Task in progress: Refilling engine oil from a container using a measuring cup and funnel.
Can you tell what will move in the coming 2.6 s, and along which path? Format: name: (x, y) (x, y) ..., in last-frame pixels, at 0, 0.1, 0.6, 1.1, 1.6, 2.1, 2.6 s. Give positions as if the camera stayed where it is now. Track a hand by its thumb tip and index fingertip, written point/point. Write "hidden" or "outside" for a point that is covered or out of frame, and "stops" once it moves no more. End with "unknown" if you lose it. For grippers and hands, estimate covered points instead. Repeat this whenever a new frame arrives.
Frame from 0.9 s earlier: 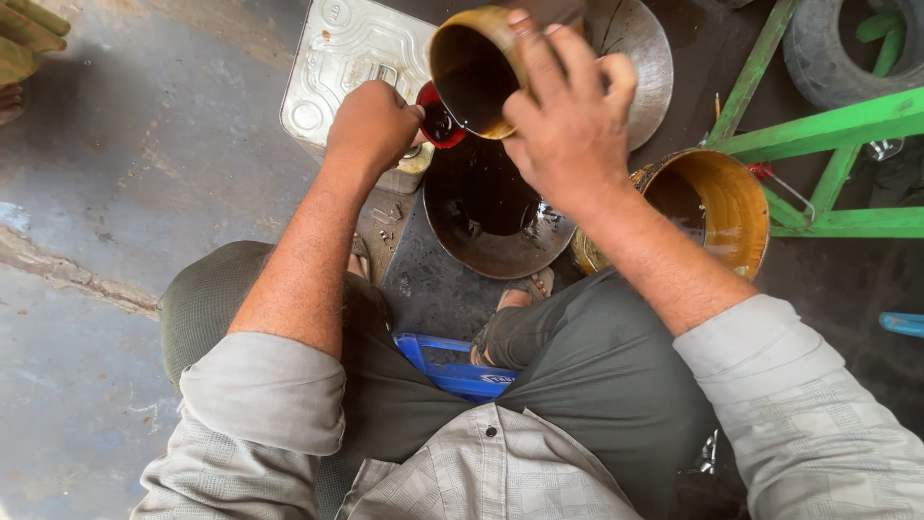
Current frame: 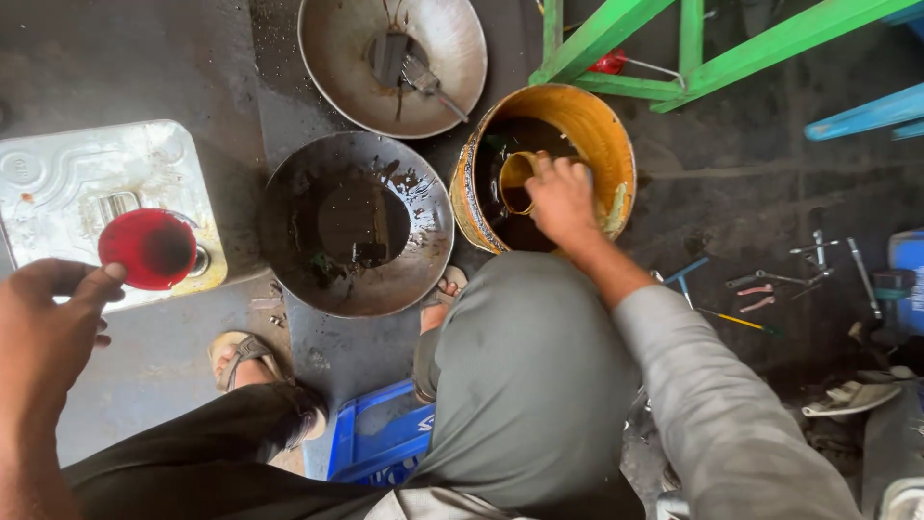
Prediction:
yellowish measuring cup: (521, 182) (543, 173) (531, 168) (513, 174) (519, 174) (537, 144) (378, 172)
red funnel: (149, 248) (147, 249) (141, 253) (140, 252) (139, 256) (126, 272) (104, 278)
left hand: (116, 269)/(103, 284) (114, 268)/(100, 285) (109, 273)/(93, 290) (109, 271)/(91, 288) (107, 278)/(95, 295) (88, 257)/(54, 271) (2, 181)/outside
right hand: (536, 210)/(535, 189) (525, 202)/(517, 187) (508, 196)/(502, 189) (503, 210)/(498, 190) (530, 216)/(546, 199) (552, 185)/(578, 162) (400, 216)/(422, 187)

